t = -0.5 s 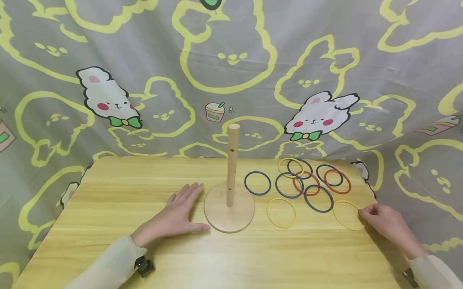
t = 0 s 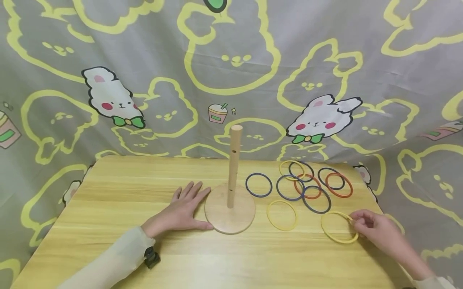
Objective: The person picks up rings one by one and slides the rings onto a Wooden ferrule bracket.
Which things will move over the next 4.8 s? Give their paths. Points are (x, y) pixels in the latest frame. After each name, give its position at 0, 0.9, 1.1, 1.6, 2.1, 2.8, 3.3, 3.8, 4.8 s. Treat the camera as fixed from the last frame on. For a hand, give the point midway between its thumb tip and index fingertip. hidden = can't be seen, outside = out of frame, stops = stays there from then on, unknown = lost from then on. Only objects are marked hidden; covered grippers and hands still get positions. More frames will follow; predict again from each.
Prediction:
yellow ring: (339, 227) (275, 218) (261, 203) (242, 154) (235, 157) (230, 202) stops
yellow ring: (281, 215) (281, 215) (281, 215) (281, 215) (281, 215) (281, 215) (281, 215) (281, 215) (255, 243)
right hand: (354, 222) (292, 206) (277, 189) (266, 143) (255, 152) (243, 195) (247, 200) (289, 207) (261, 226)

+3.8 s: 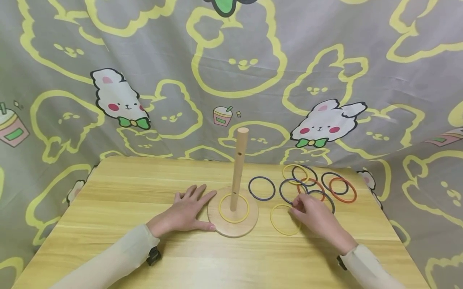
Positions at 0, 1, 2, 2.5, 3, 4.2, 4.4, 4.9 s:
yellow ring: (285, 220) (259, 246) (239, 169) (240, 147) (236, 176) (234, 208) stops
right hand: (292, 211) (265, 229) (263, 162) (263, 144) (255, 174) (251, 201) (264, 187) (273, 184)

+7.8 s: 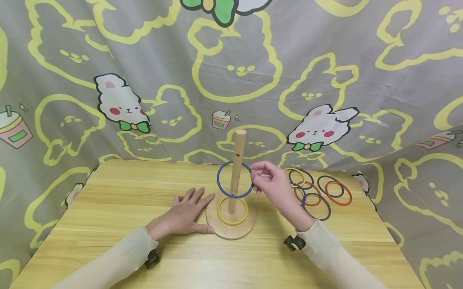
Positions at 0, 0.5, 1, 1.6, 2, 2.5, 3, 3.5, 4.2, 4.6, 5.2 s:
blue ring: (236, 179) (233, 201) (233, 208) stops
blue ring: (292, 195) (292, 195) (292, 195) (292, 195) (292, 195) (292, 195) (280, 204) (268, 217) (245, 181) (237, 156) (240, 164)
right hand: (251, 175) (246, 195) (245, 202) (267, 198) (296, 187) (302, 190) (291, 196) (277, 204) (264, 168) (260, 148) (258, 160)

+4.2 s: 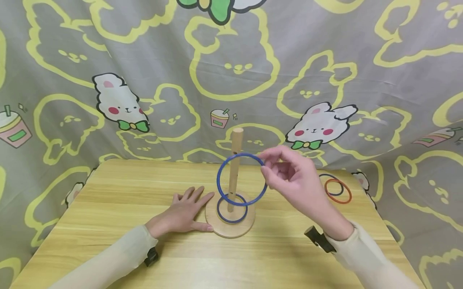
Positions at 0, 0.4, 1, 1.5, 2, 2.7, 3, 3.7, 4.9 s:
blue ring: (242, 179) (234, 154) (237, 163) (235, 192) (232, 205) stops
blue ring: (316, 205) (316, 205) (316, 205) (316, 205) (316, 205) (316, 205) (316, 206) (317, 209) (258, 208)
right hand: (261, 166) (256, 146) (256, 159) (250, 187) (246, 201) (269, 201) (302, 199) (331, 211) (270, 197)

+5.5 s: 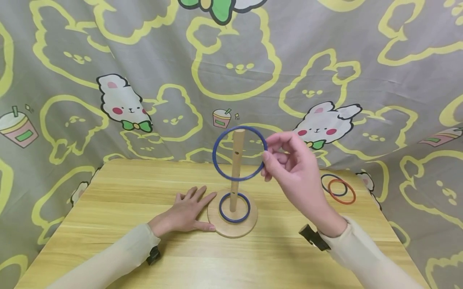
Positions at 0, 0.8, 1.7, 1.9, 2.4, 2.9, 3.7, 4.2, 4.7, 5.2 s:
blue ring: (240, 153) (236, 173) (234, 205) stops
yellow ring: (293, 176) (293, 176) (293, 176) (293, 176) (293, 176) (294, 176) (279, 195) (255, 215) (239, 171) (240, 147)
right hand: (264, 152) (252, 172) (247, 201) (248, 202) (271, 196) (293, 184) (281, 200) (268, 206) (262, 164) (263, 145)

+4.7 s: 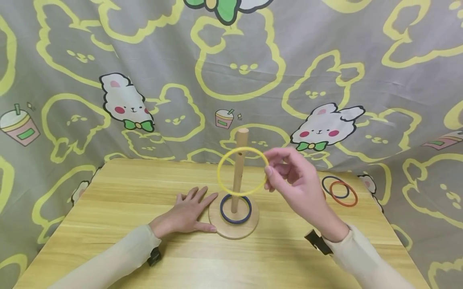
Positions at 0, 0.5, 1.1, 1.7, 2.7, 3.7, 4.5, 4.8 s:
yellow ring: (243, 171) (244, 148) (239, 178) (237, 204) (236, 208) stops
red ring: (312, 194) (312, 194) (312, 194) (312, 194) (312, 194) (277, 220) (245, 175) (245, 149)
right hand: (265, 165) (267, 146) (256, 176) (252, 199) (306, 201) (286, 213) (265, 163) (267, 140)

